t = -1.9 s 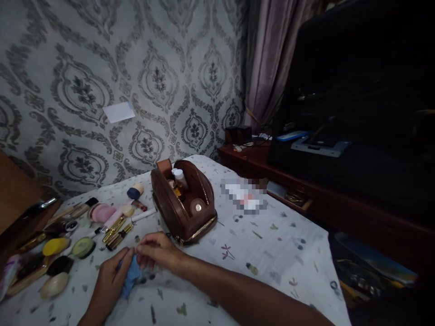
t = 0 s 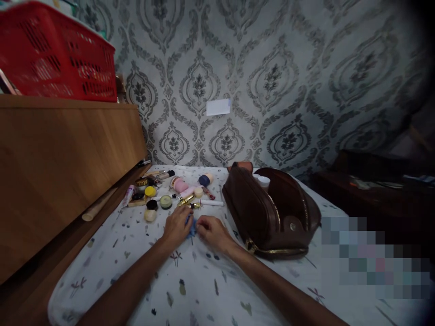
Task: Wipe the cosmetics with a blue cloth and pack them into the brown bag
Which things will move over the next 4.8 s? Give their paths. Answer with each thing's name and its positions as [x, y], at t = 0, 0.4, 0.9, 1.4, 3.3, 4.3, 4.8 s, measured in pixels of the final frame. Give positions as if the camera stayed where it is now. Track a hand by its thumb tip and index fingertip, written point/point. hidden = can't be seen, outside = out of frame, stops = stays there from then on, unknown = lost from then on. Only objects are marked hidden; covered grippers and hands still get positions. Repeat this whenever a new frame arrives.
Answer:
blue cloth: [192, 227] [190, 227] [192, 229] [179, 208] [166, 185] [185, 232] [184, 235]
foundation bottle with black cap: [167, 175] [167, 175] [167, 175] [167, 175] [169, 171] [196, 214] [197, 217]
left hand: [190, 216]/[194, 216] [190, 217]/[193, 218] [191, 218]/[194, 220] [178, 198]/[181, 197] [173, 173]/[168, 174] [193, 214]/[192, 217] [193, 219]/[193, 219]
right hand: [197, 228]/[197, 231] [196, 227]/[195, 231] [197, 227]/[194, 231] [198, 227]/[195, 231] [199, 230]/[193, 227] [202, 217]/[201, 216] [202, 216]/[204, 212]

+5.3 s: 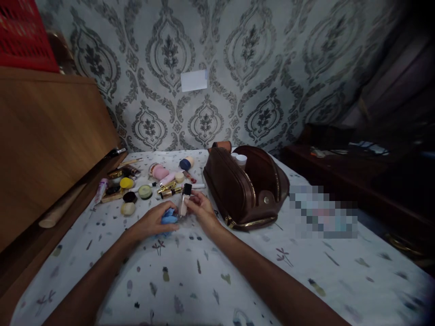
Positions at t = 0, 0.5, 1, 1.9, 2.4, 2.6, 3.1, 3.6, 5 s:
blue cloth: [169, 217] [167, 214] [154, 211] [164, 206] [166, 205] [160, 212] [159, 215] [159, 210] [181, 226]
foundation bottle with black cap: [185, 199] [179, 211] [169, 219] [177, 218] [178, 217] [177, 219] [175, 218] [180, 209] [185, 205]
left hand: [178, 225]/[178, 215] [165, 200]/[167, 201] [158, 194]/[157, 197] [168, 203]/[166, 199] [171, 204]/[170, 195] [166, 200]/[170, 196] [170, 204]/[171, 201] [161, 193]/[164, 193] [181, 226]/[187, 224]
right hand: [184, 199]/[188, 191] [176, 213]/[176, 200] [170, 220]/[167, 205] [175, 207]/[173, 207] [177, 205]/[176, 203] [175, 209]/[173, 207] [169, 222]/[175, 209] [177, 205]/[179, 202] [188, 195]/[187, 199]

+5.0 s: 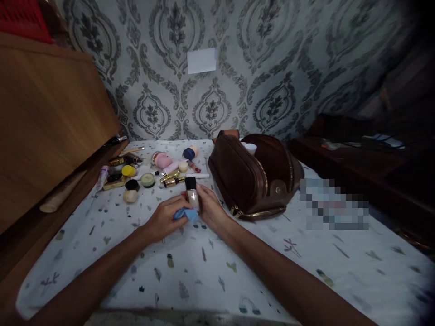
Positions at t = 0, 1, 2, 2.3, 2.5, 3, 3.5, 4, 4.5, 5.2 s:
blue cloth: [187, 215] [192, 220] [188, 216] [188, 213] [188, 217] [189, 215] [182, 209] [200, 207] [253, 172] [247, 174]
foundation bottle with black cap: [192, 193] [195, 194] [197, 192] [200, 192] [198, 194] [195, 190] [194, 190] [240, 178] [315, 138] [282, 150]
left hand: [187, 214]/[193, 213] [190, 219]/[199, 217] [188, 216]/[193, 213] [195, 216]/[195, 211] [195, 217]/[195, 210] [192, 215]/[194, 213] [187, 202]/[186, 194] [215, 190]/[206, 187] [284, 156]/[260, 154] [249, 171]/[257, 168]
right hand: [195, 183]/[192, 188] [193, 184]/[195, 189] [198, 179]/[195, 181] [198, 179]/[194, 182] [196, 179]/[191, 181] [185, 194]/[189, 189] [185, 199]/[191, 185] [232, 186]/[233, 166] [313, 142]/[309, 106] [280, 151]/[274, 134]

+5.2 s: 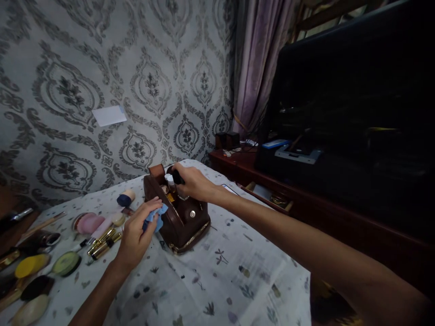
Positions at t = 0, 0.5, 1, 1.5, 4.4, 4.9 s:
blue cloth: [155, 217] [153, 218] [154, 218] [154, 219] hidden [127, 265]
left hand: [156, 215]/[163, 208] [154, 215]/[161, 209] [155, 216]/[161, 209] [156, 217]/[161, 209] [200, 255]/[211, 248] [165, 276]/[179, 261]
right hand: [178, 185]/[171, 172] [173, 189]/[169, 183] [175, 189]/[175, 181] [176, 191]/[176, 178] unknown

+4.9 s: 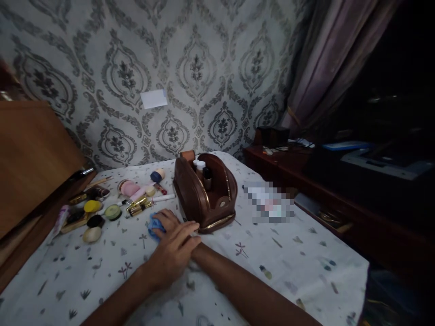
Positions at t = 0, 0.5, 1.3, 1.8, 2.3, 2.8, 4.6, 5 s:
blue cloth: [156, 227] [154, 224] [154, 226] [154, 226] [154, 227] [153, 227] [158, 237] [158, 236]
round pink jar: [130, 189] [130, 189] [130, 189] [127, 192] [125, 196] [124, 205] [156, 211] [164, 203]
left hand: [188, 244]/[202, 237] [140, 218]/[149, 210] [125, 200]/[132, 189] [121, 198]/[129, 190] [122, 193]/[124, 192] [123, 197]/[124, 196] [146, 206]/[149, 198] [161, 224]/[162, 225]
right hand: [154, 226]/[150, 218] [154, 229]/[149, 221] [150, 228]/[148, 221] [150, 228]/[148, 221] [150, 229]/[149, 221] [150, 229]/[148, 221] [149, 223]/[156, 203] [157, 211]/[162, 198]

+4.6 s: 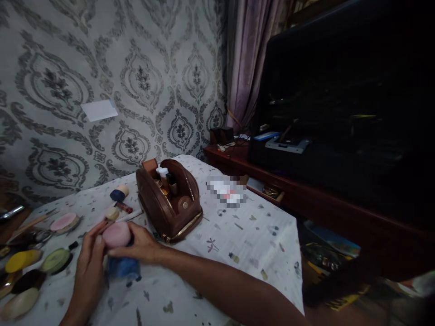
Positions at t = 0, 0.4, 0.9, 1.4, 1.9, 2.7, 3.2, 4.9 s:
blue cloth: [123, 267] [123, 265] [119, 253] [100, 247] [115, 239] [117, 249] [110, 249] hidden
round pink jar: [117, 236] [126, 223] [123, 233] [120, 243] [127, 234] [128, 240] [128, 244] [121, 235]
left hand: [102, 235]/[107, 223] [125, 250]/[127, 249] [113, 241]/[120, 231] [103, 238]/[110, 228] [109, 242]/[109, 224] [118, 246]/[119, 238] [112, 245]/[115, 238] unknown
right hand: [107, 254]/[117, 227] [117, 236]/[125, 219] [113, 267]/[113, 245] [112, 260]/[114, 235] [112, 253]/[119, 237] [114, 274]/[113, 246] [105, 273]/[120, 243] [107, 259]/[118, 227]

